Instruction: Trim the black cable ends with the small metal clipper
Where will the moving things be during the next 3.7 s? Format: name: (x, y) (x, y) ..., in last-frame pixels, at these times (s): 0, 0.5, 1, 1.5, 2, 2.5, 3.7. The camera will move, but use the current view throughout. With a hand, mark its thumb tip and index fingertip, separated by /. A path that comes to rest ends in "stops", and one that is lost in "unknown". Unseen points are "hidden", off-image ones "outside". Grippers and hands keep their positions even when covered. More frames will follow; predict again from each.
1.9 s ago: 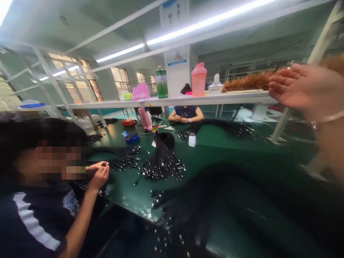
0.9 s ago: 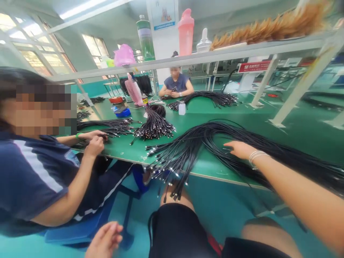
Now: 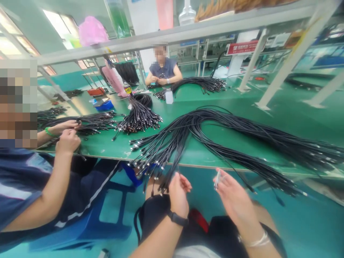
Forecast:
small metal clipper: (218, 179) (219, 183) (199, 174) (202, 169) (218, 177) (206, 177) (219, 174)
small bunch of black cables: (174, 165) (185, 164) (187, 160) (188, 168) (189, 163) (189, 161) (195, 169)
left hand: (178, 171)/(186, 180) (192, 179)/(189, 195) (194, 175)/(196, 177) (178, 179)/(180, 180) (198, 168)/(201, 173) (200, 187)/(199, 191) (211, 182)/(205, 182)
right hand: (219, 181)/(218, 169) (220, 184)/(218, 179) (200, 177)/(197, 172) (199, 169)/(199, 171) (215, 172)/(213, 169) (204, 177)/(202, 174) (221, 175)/(221, 173)

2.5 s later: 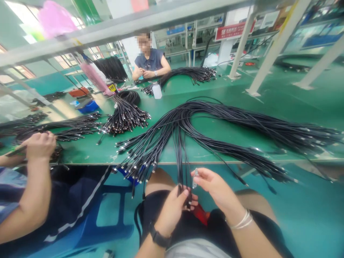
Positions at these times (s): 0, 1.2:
small metal clipper: (195, 178) (204, 173)
small bunch of black cables: (182, 159) (168, 149)
left hand: (190, 188)/(190, 192) (197, 185)/(193, 184)
right hand: (192, 178)/(192, 174) (208, 175)/(209, 173)

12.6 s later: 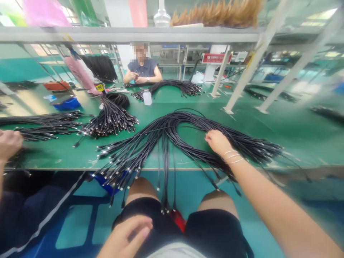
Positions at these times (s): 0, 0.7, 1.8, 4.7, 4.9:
small metal clipper: (206, 134) (194, 201) (191, 175) (190, 184) (189, 186)
left hand: (150, 228)/(154, 224) (180, 208)/(183, 210) (184, 191)/(187, 203) (170, 206)/(181, 205) (174, 200)/(176, 208)
right hand: (203, 136)/(204, 132) (197, 199)/(196, 189) (193, 173)/(195, 169) (187, 183)/(189, 180) (188, 183)/(188, 182)

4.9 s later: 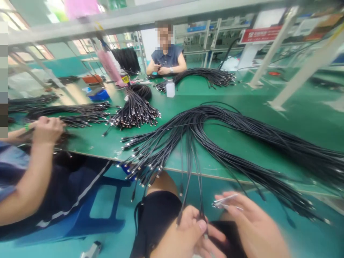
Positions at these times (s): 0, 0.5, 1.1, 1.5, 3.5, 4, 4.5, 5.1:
small metal clipper: (224, 202) (221, 206) (222, 205) (230, 207) (237, 194) (224, 199) (225, 200) (222, 202)
small bunch of black cables: (192, 171) (194, 169) (195, 167) (197, 165) (192, 165) (195, 161) stops
left hand: (204, 217)/(204, 224) (212, 213)/(210, 220) (212, 211)/(212, 220) (215, 216)/(216, 222) (207, 209)/(210, 206) (213, 207)/(220, 224) (215, 207)/(222, 223) (219, 218)/(206, 219)
right hand: (224, 200)/(221, 196) (223, 202)/(221, 202) (222, 199)/(220, 201) (231, 201)/(228, 202) (234, 194)/(233, 193) (226, 192)/(224, 193) (226, 195)/(225, 196) (223, 198)/(224, 198)

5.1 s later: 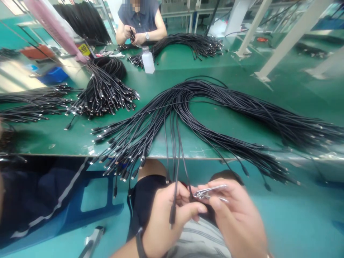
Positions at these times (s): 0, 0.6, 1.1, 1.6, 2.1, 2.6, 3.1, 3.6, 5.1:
small metal clipper: (207, 193) (207, 191) (226, 181) (209, 192) (209, 191) (206, 186) (208, 189) (239, 165) (201, 184)
left hand: (204, 206)/(191, 209) (213, 218)/(201, 212) (194, 211)/(204, 199) (203, 202)/(205, 221) (204, 202)/(205, 213) (199, 199)/(197, 204) (198, 197)/(206, 204) (174, 181)/(168, 173) (196, 193)/(192, 199)
right hand: (209, 188)/(210, 188) (212, 185)/(206, 185) (226, 179)/(225, 175) (210, 188)/(211, 188) (209, 186)/(210, 189) (208, 181)/(206, 181) (209, 182)/(209, 183) (234, 165)/(235, 163) (200, 178)/(201, 178)

